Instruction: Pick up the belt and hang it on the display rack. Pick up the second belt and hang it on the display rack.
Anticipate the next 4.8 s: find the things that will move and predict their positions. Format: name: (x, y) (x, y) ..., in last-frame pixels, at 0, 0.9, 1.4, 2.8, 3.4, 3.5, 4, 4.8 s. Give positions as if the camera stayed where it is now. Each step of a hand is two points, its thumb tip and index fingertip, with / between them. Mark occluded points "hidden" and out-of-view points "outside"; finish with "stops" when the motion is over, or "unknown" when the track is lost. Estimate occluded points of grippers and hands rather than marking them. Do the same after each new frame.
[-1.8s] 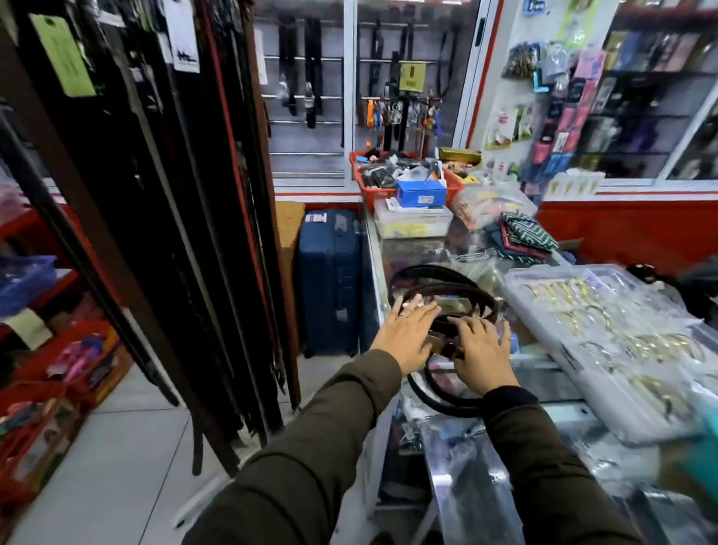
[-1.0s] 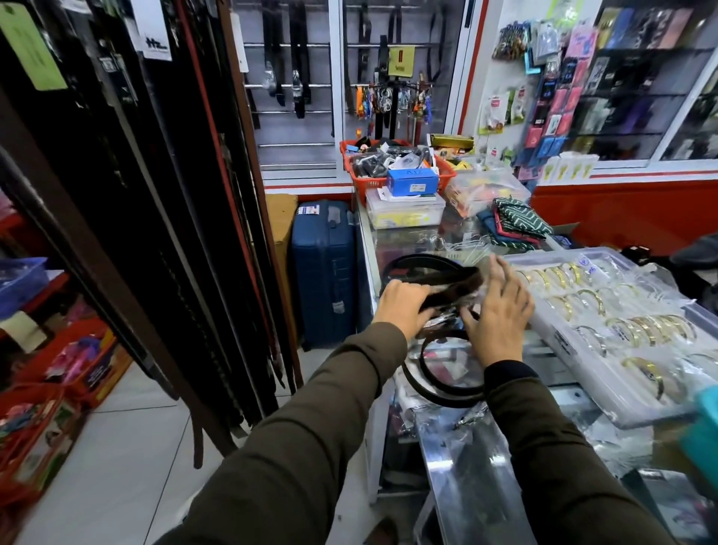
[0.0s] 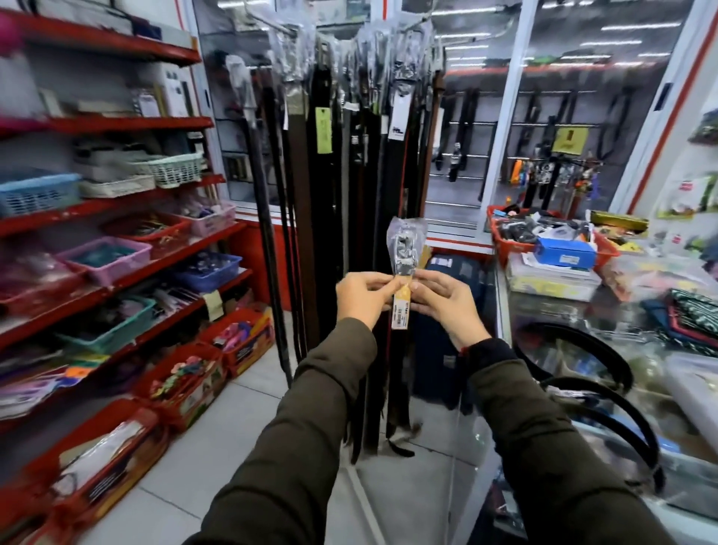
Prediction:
dark belt with yellow barcode tag: (395, 348) (239, 191) (249, 187) (273, 251) stops
dark brown belt with yellow and white tag: (606, 429) (606, 429) (606, 429) (606, 429) (595, 422) (597, 428) (549, 405) (398, 345)
left hand: (404, 279)/(400, 284) (250, 67)/(250, 69) (247, 53)/(251, 60) (488, 351)/(490, 317) (613, 493)/(602, 474) (605, 489)/(600, 473) (516, 428)/(526, 420) (396, 282)/(393, 270)
right hand: (413, 287)/(411, 275) (267, 85)/(271, 71) (263, 57)/(264, 53) (525, 368)/(543, 346) (627, 520)/(647, 504) (644, 523)/(662, 482) (528, 444)/(533, 435) (407, 294)/(407, 282)

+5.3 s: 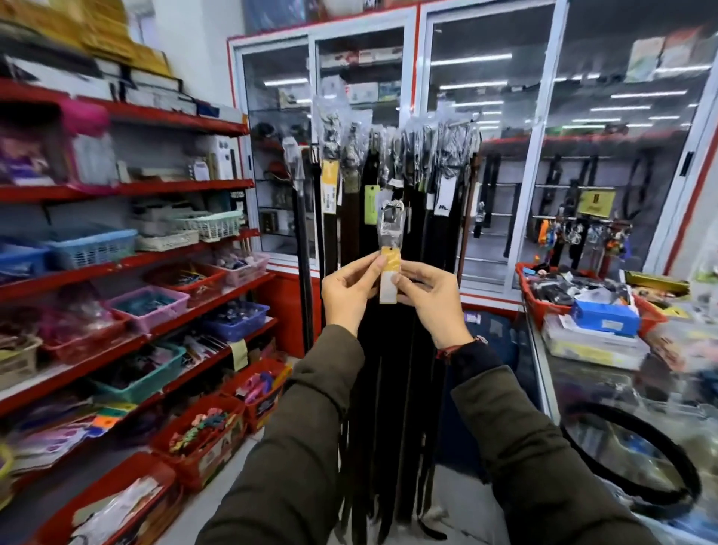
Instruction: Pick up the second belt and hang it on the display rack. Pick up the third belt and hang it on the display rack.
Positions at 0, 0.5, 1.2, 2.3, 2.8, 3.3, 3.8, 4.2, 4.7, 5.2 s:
dark brown belt with yellow and white tag: (389, 376) (339, 307) stops
black belt with plastic-wrapped silver buckle: (628, 455) (628, 455) (628, 455) (628, 455) (615, 442) (537, 401) (497, 401) (458, 366) (484, 271) (492, 275)
left hand: (383, 264)/(381, 258) (323, 154)/(323, 153) (325, 165)/(323, 164) (558, 438)/(557, 406) (589, 480)/(586, 461) (518, 404)/(481, 374) (490, 348)/(483, 333) (456, 280)/(453, 278) (469, 180)/(462, 179) (475, 170)/(470, 172)
right hand: (396, 278)/(396, 265) (342, 173)/(345, 154) (340, 182)/(338, 163) (596, 467)/(603, 433) (634, 500)/(616, 492) (545, 424)/(537, 414) (496, 360)/(490, 348) (466, 288)/(469, 279) (480, 184)/(481, 178) (486, 170)/(480, 174)

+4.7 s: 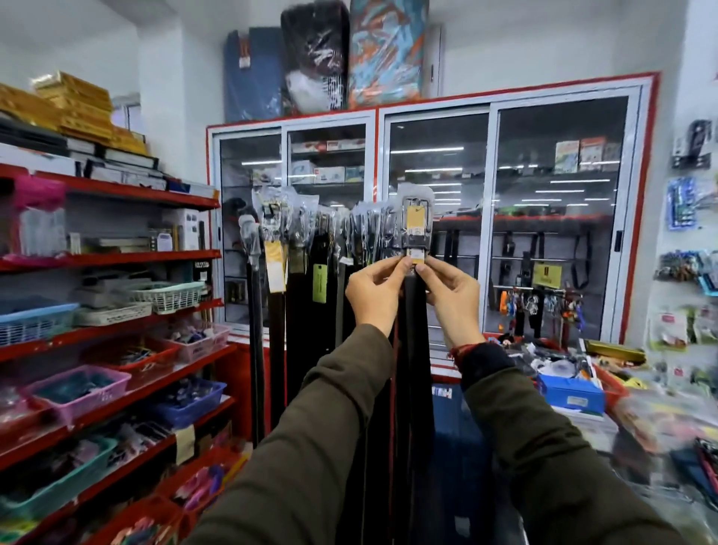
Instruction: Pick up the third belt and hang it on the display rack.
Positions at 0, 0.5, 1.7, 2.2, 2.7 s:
black belt with plastic-wrapped silver buckle: (417, 365) (423, 372) (384, 337) stops
left hand: (407, 264)/(402, 263) (413, 254)/(409, 256) (384, 272)/(383, 230) (272, 253)/(264, 212) (282, 262)/(279, 224)
right hand: (418, 269)/(420, 262) (423, 255)/(419, 258) (401, 274)/(409, 234) (304, 263)/(312, 224) (291, 266)/(294, 232)

